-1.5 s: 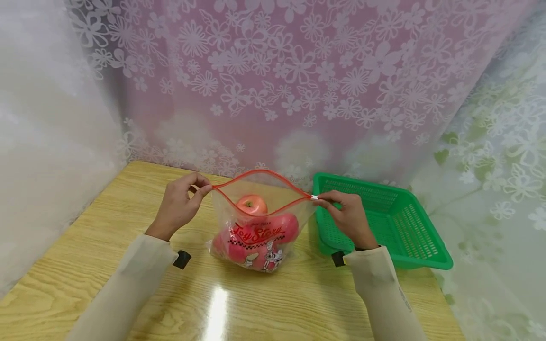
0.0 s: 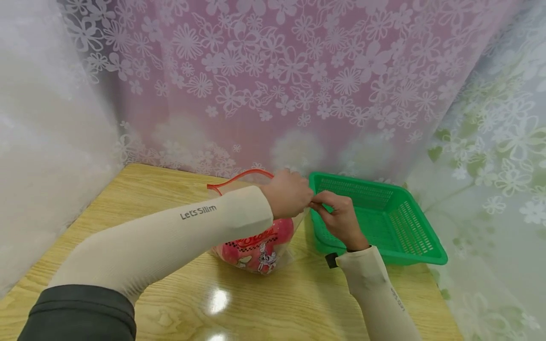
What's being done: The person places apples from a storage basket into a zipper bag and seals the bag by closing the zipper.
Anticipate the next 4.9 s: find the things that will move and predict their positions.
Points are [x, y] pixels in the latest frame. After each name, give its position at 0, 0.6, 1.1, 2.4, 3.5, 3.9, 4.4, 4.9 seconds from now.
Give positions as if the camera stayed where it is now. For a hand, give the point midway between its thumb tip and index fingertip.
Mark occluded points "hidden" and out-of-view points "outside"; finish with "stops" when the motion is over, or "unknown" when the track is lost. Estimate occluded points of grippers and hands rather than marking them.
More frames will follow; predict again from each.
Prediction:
clear Toy Story zipper bag of apples: [255, 232] [256, 231] [256, 232] [255, 234] [253, 238] [248, 260] [250, 239] [244, 234]
left hand: [305, 207] [307, 207] [290, 204] [211, 201] [219, 204] [216, 209] [225, 192] [226, 193]
right hand: [313, 204] [311, 206] [314, 206] [323, 207] [315, 223] [314, 227] [305, 203] [302, 196]

